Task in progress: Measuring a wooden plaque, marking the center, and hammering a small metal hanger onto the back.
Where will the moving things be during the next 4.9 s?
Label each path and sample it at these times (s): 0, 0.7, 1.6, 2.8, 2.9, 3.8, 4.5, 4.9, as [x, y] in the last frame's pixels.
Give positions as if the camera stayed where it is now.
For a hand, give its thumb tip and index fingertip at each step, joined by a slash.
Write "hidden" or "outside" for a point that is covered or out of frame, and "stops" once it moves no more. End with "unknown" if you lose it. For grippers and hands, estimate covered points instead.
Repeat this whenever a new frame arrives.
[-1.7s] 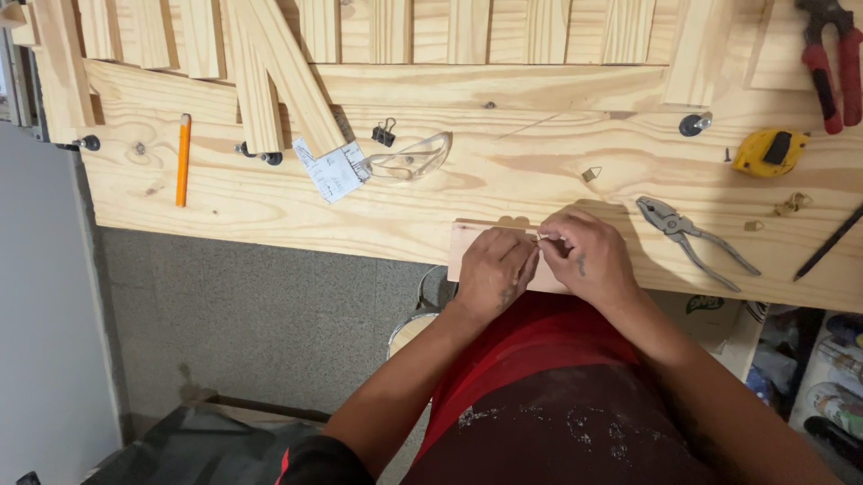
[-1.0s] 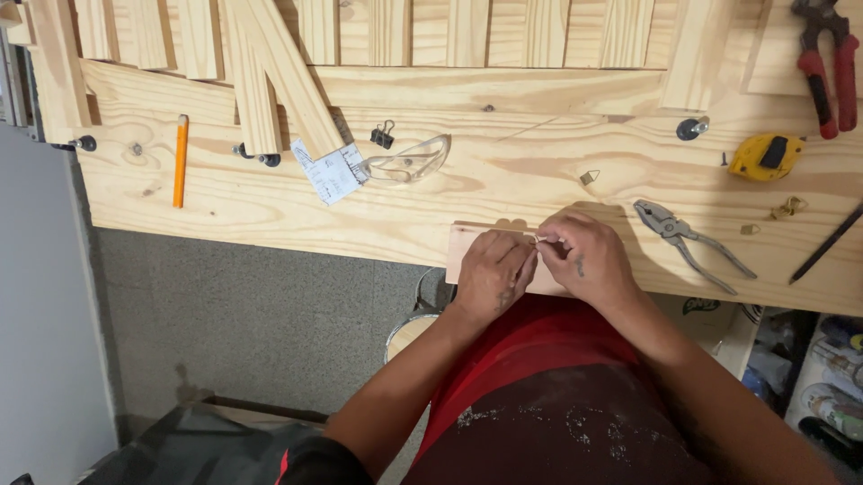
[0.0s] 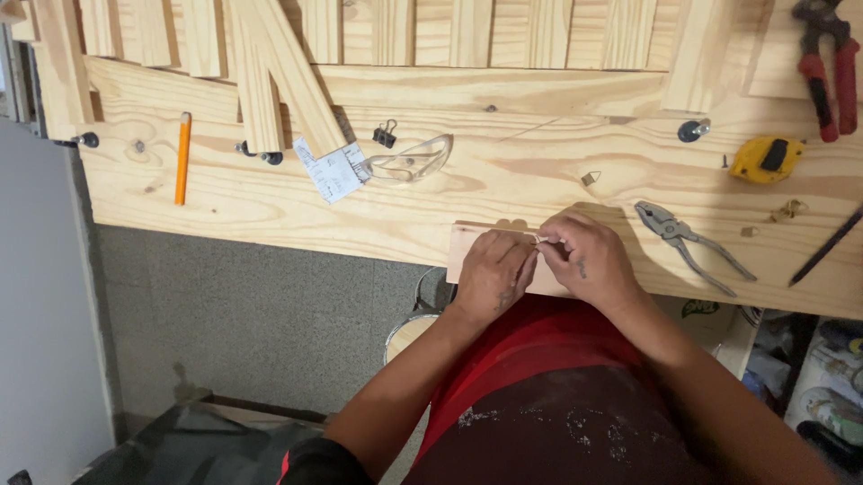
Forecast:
left hand: [537, 250]/[531, 250] [537, 251]/[532, 252] [538, 250]/[533, 252] [537, 250]/[532, 250] [537, 252]/[531, 250] [508, 250]/[506, 247] [593, 224]/[598, 218] outside
right hand: [541, 247]/[539, 236] [542, 247]/[539, 236] [542, 248]/[540, 235] [543, 245]/[540, 233] [543, 246]/[540, 233] [545, 246]/[539, 230] outside outside

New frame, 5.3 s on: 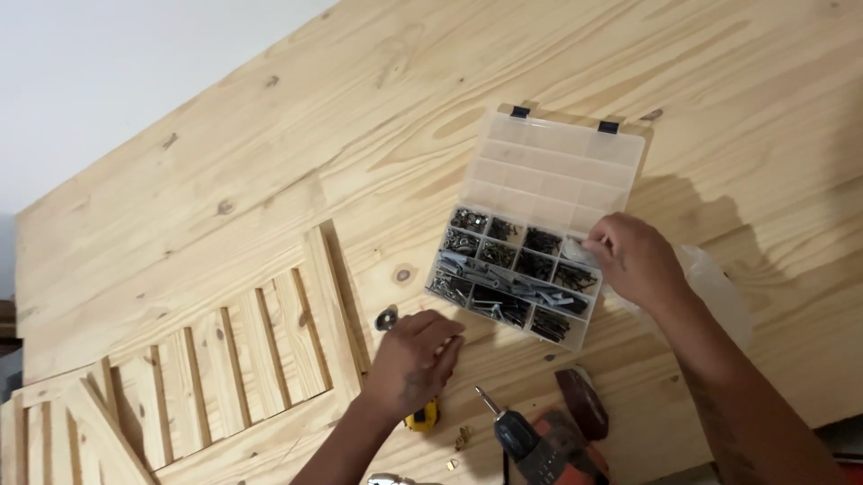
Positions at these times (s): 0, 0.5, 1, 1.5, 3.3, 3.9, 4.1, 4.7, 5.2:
small clear plastic bag of nails: [578, 251] [648, 241] [684, 264] [684, 275] [512, 352] hidden hidden hidden hidden
left hand: [461, 338]/[465, 332] [542, 274]/[546, 272] [575, 254]/[576, 258] [566, 251]/[563, 253] outside outside outside outside outside
right hand: [584, 241]/[594, 253] [681, 233]/[673, 235] [714, 271]/[710, 277] [714, 280]/[707, 282] outside outside outside outside outside

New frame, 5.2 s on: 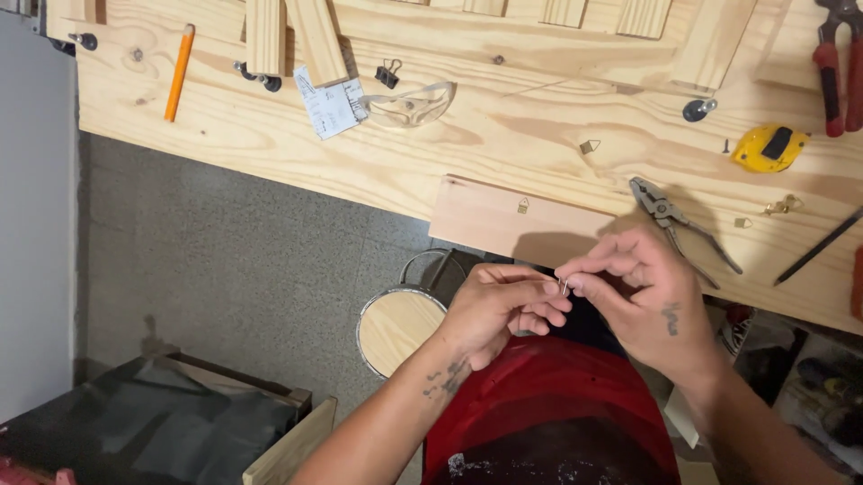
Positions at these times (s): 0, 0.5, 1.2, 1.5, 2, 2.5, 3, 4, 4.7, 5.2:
left hand: [561, 288]/[564, 291] [568, 297]/[572, 297] [537, 293]/[525, 289] [508, 243]/[510, 230] [523, 242]/[531, 241] [611, 254]/[610, 261] [630, 252]/[631, 264] [636, 258]/[635, 261] [790, 422]/[779, 431] [781, 416]/[779, 424]
right hand: [569, 281]/[590, 265] [581, 291]/[595, 277] [594, 288]/[602, 277] [577, 272]/[581, 263] [602, 354]/[612, 345] [635, 359]/[636, 351] [622, 378]/[619, 374] [615, 390]/[615, 383] [675, 401]/[686, 400] [682, 397]/[695, 397]

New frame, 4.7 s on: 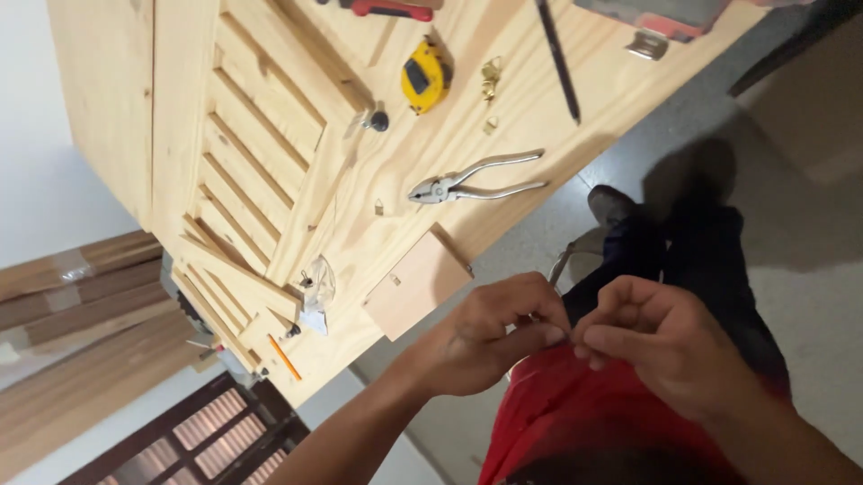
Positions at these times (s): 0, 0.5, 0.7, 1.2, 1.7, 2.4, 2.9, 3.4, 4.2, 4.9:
left hand: [559, 324]/[565, 339] [509, 344]/[514, 354] [503, 347]/[508, 351] [501, 364]/[501, 339] [475, 361]/[468, 348] [427, 369]/[424, 360] [395, 314]/[378, 292] outside outside outside
right hand: [588, 334]/[602, 322] [539, 348]/[559, 334] [532, 344]/[560, 326] [529, 338]/[552, 319] [503, 345]/[516, 334] [472, 348]/[484, 339] [521, 357]/[514, 349] outside outside outside

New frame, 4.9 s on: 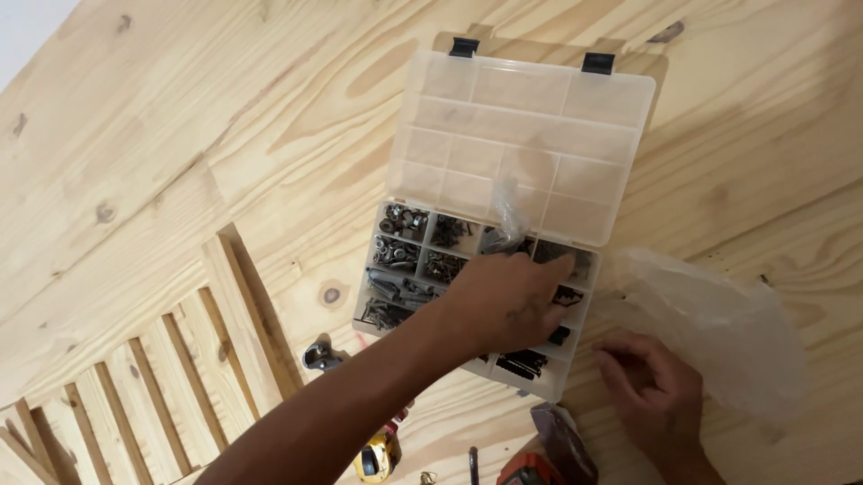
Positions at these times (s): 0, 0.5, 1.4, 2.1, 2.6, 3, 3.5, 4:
left hand: [558, 306]/[562, 278] [549, 290]/[571, 270] [514, 307]/[523, 293] [531, 310]/[531, 278] [539, 254]/[534, 264] [538, 242]/[550, 243] [546, 248]/[555, 245] [544, 251]/[552, 249]
right hand: [602, 353]/[604, 345] [600, 358]/[603, 348] [595, 360]/[599, 351] [592, 361]/[593, 352] [592, 365]/[592, 354] [591, 367]/[588, 356] [590, 364]/[584, 354] [587, 361]/[580, 354]

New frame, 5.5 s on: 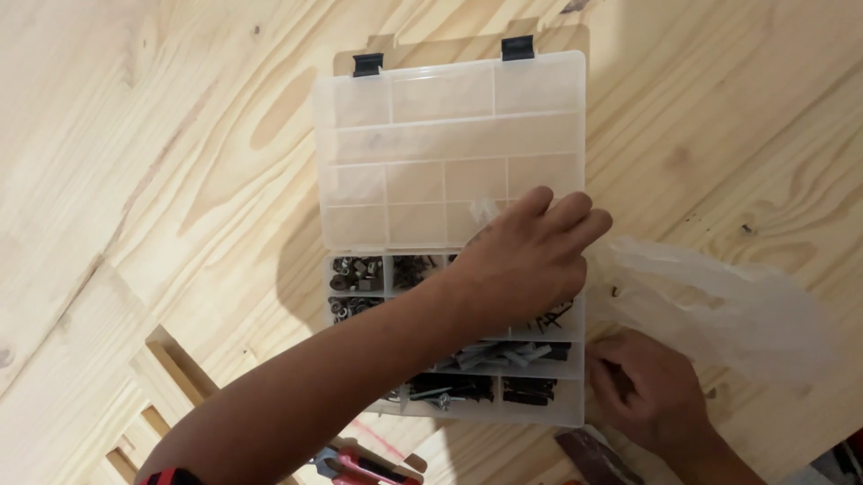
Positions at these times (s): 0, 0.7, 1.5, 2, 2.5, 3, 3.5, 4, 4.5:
left hand: [550, 246]/[545, 281] [548, 268]/[539, 281] [515, 280]/[531, 269] unknown

